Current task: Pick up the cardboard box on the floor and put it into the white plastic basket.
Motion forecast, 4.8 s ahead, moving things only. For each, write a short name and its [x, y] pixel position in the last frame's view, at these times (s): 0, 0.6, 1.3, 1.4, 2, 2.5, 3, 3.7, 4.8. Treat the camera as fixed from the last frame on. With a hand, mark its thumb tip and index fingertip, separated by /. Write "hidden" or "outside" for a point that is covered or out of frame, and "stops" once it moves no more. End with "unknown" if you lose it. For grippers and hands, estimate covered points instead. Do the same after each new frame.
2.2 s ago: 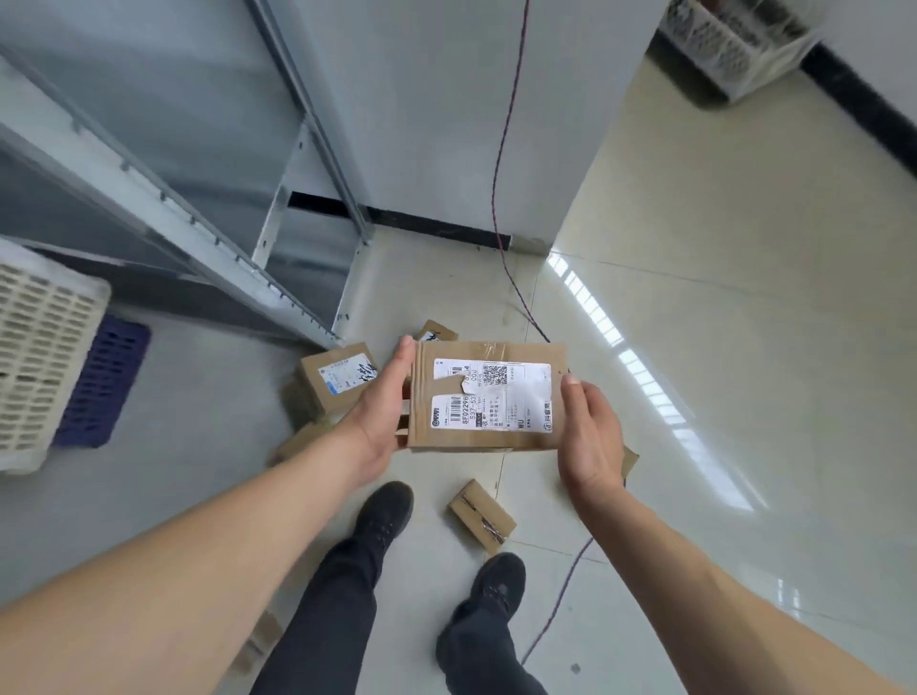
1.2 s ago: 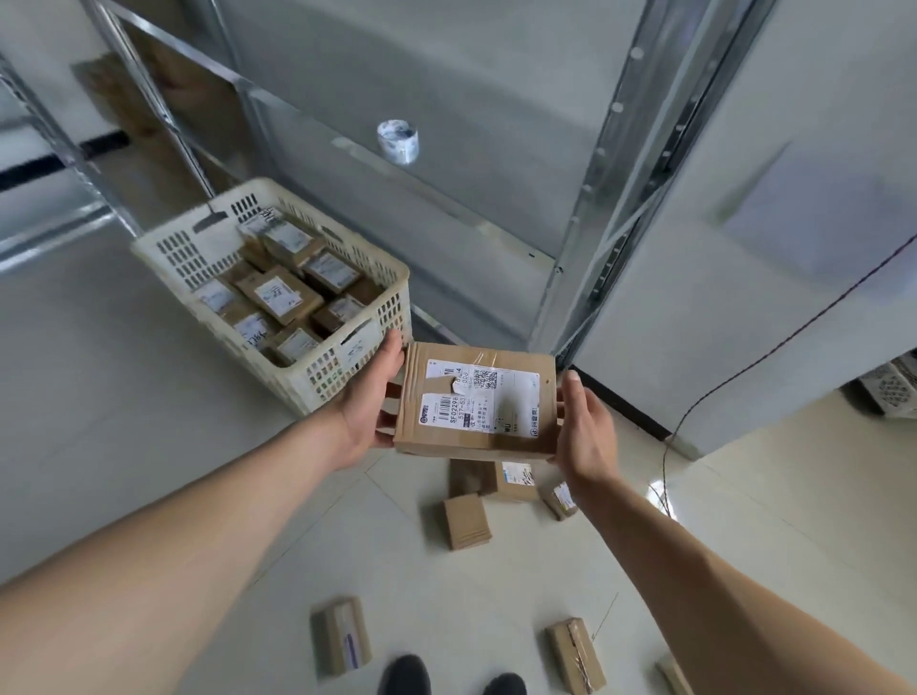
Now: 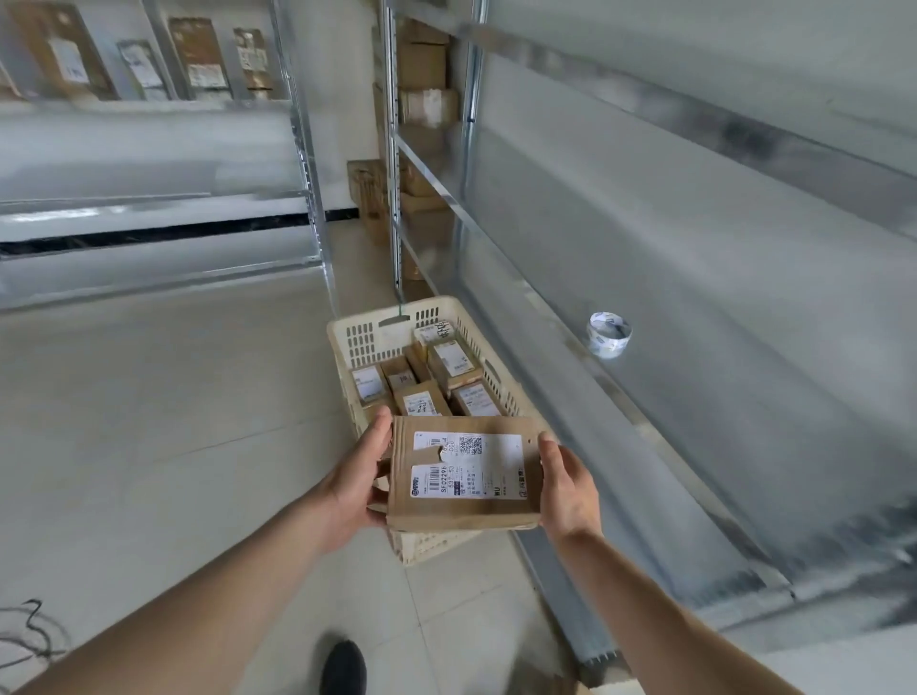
flat cardboard box with torn white label: [466, 470] [397, 346] [403, 305] [400, 303] [400, 325] [402, 344] [405, 345] [403, 350] [404, 358]
left hand: [385, 409]/[427, 437] [347, 294]/[374, 325] [380, 267]/[391, 300] [382, 273]/[391, 298] [400, 305]/[392, 318] [396, 337]/[400, 332] [390, 345]/[396, 342] [378, 349]/[395, 333] [380, 353]/[397, 346]
right hand: [542, 430]/[521, 451] [459, 329]/[454, 341] [447, 301]/[437, 320] [442, 309]/[431, 322] [416, 327]/[407, 346] [412, 342]/[402, 359] [408, 342]/[401, 359] [397, 357]/[406, 364] [397, 364]/[410, 367]

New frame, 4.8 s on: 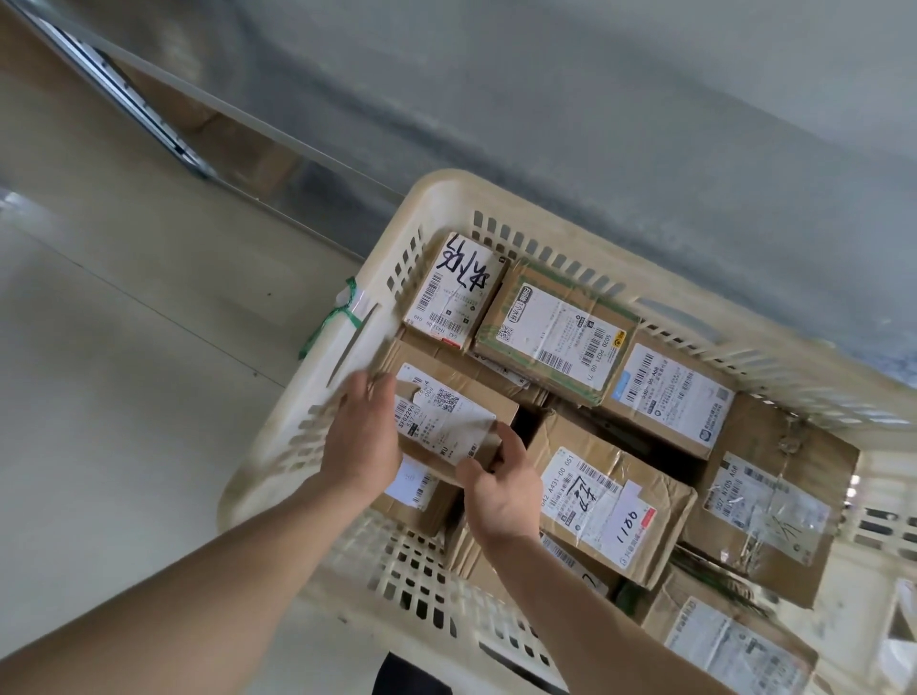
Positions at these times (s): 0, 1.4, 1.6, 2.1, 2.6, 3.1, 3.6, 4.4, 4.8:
flat cardboard box with torn white label: [446, 416] [418, 430] stops
left hand: [375, 431]/[389, 379] outside/[825, 615] unknown

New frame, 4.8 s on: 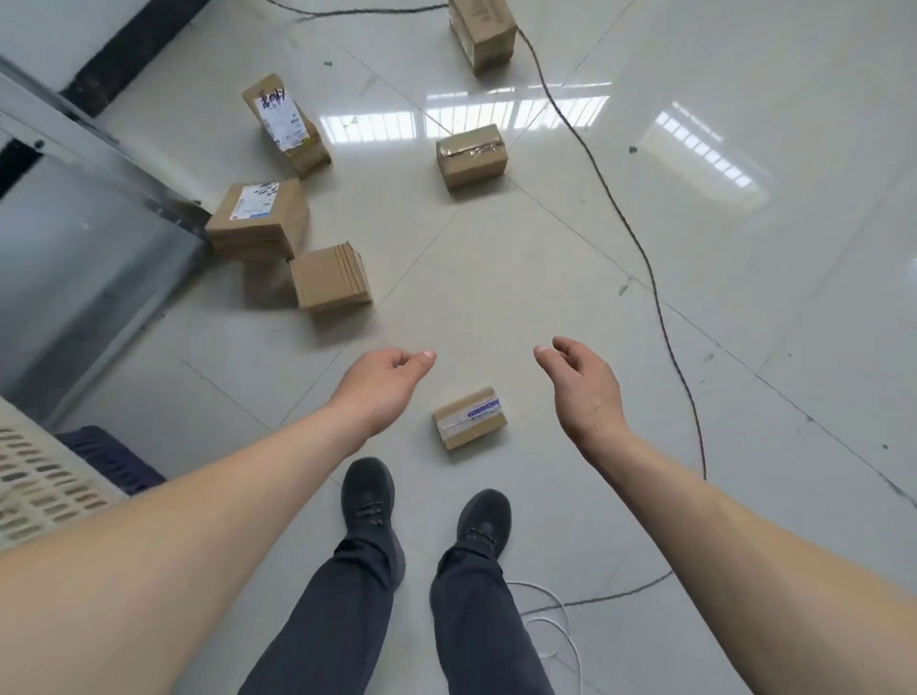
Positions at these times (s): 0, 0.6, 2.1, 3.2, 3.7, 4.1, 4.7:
small cardboard box with blue-printed tape and handwritten label: [468, 418] [468, 418] [348, 384] hidden hidden hidden hidden
left hand: [429, 346]/[426, 367] [433, 393]/[424, 409] [260, 352]/[321, 367] unknown
right hand: [537, 348]/[552, 338] [489, 392]/[503, 385] [417, 353]/[413, 383] unknown

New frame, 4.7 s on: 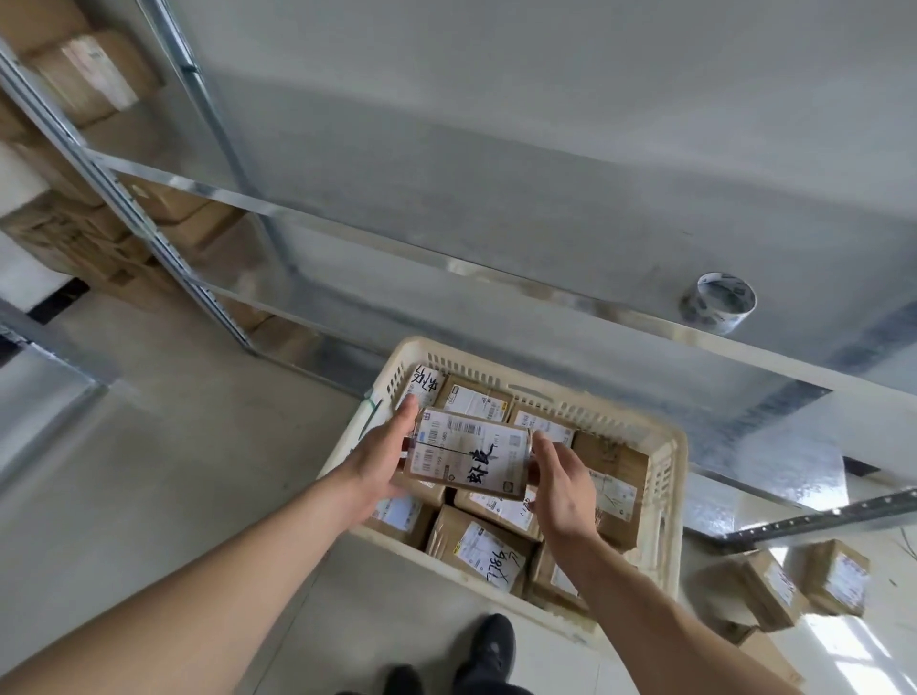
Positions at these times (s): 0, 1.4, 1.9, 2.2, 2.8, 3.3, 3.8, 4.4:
small cardboard box with blue-printed tape and handwritten label: [468, 451] [384, 501] [392, 510] [392, 510] [392, 510] [392, 510] hidden hidden
left hand: [412, 396]/[442, 426] [377, 498]/[371, 501] [386, 472]/[391, 463] [435, 417]/[432, 407] [549, 387]/[545, 379] [727, 487]/[719, 483] outside unknown
right hand: [542, 428]/[525, 465] [396, 505]/[397, 509] [420, 481]/[435, 485] [485, 435]/[496, 442] [652, 419]/[636, 424] outside/[893, 573] outside unknown

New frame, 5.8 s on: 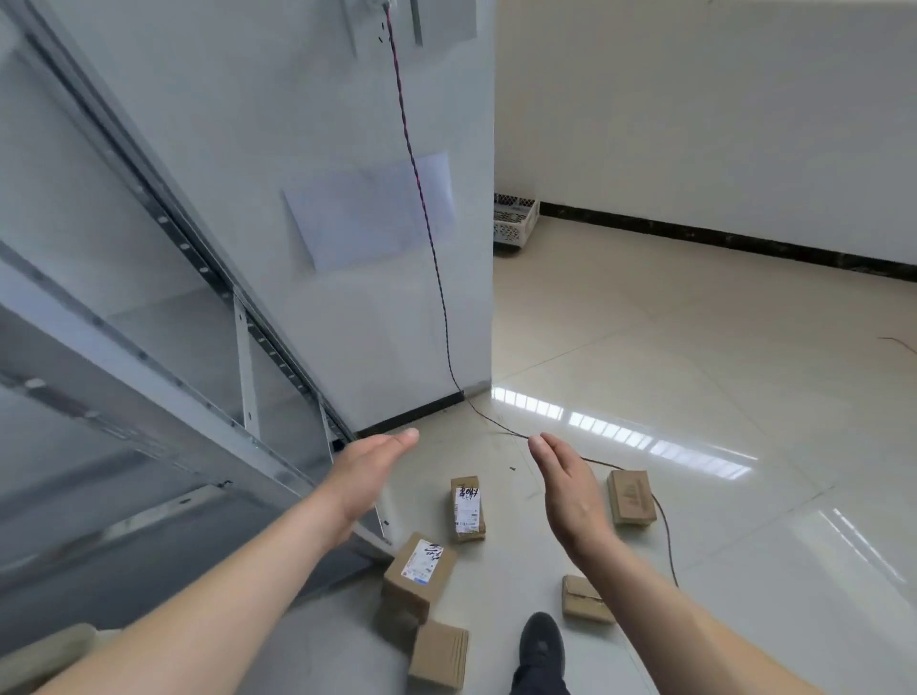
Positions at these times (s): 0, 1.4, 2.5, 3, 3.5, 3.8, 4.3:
narrow cardboard box with bold marker writing: [467, 509] [468, 509] [487, 494] [484, 431] [401, 505] [266, 619] outside
left hand: [413, 427]/[413, 436] [475, 476]/[465, 471] [459, 472]/[474, 485] [428, 411]/[453, 420] [304, 492]/[352, 505] [127, 633]/[221, 617] outside
right hand: [533, 439]/[537, 431] [477, 515]/[488, 526] [510, 472]/[502, 482] [522, 400]/[512, 413] [454, 443]/[444, 459] [316, 532]/[322, 559] outside

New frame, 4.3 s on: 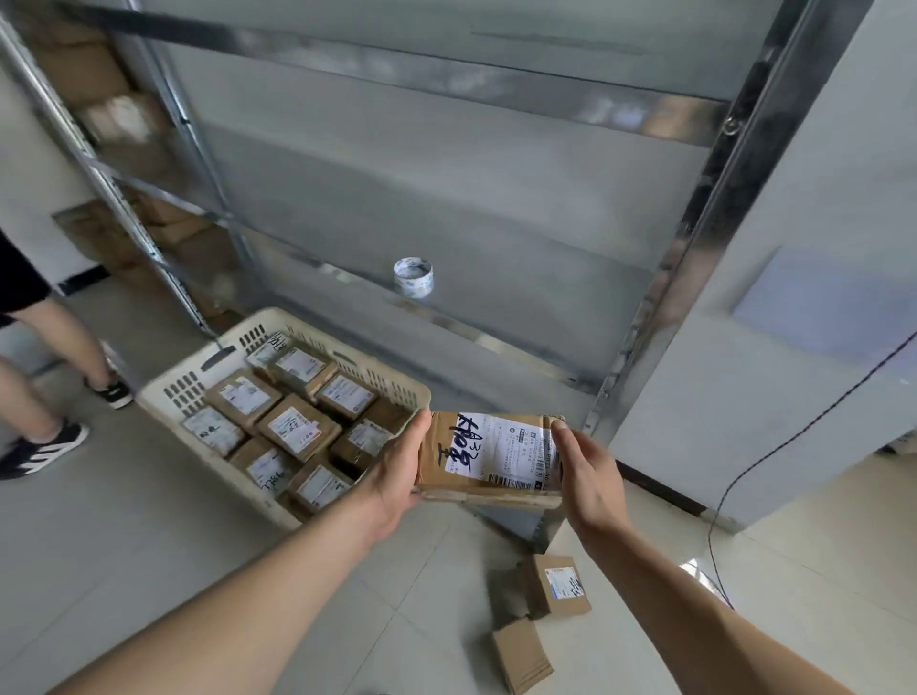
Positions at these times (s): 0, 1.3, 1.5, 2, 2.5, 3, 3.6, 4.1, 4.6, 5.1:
narrow cardboard box with bold marker writing: [490, 457] [344, 405] [356, 405] [389, 407] [392, 411] [379, 390] [381, 402] stops
left hand: [425, 414]/[460, 434] [295, 352]/[300, 366] [314, 353]/[319, 367] [357, 365]/[358, 378] [365, 373]/[371, 383] [350, 342]/[359, 358] [353, 323]/[369, 346] [429, 394]/[445, 419] [529, 475]/[545, 501] [626, 478]/[638, 511]
right hand: [557, 419]/[535, 444] [341, 409]/[371, 375] [357, 417]/[386, 378] [392, 418]/[409, 387] [396, 421]/[406, 398] [371, 384]/[397, 374] [388, 346]/[424, 375] [494, 478]/[531, 500] [617, 622]/[647, 615] [708, 610]/[726, 625]

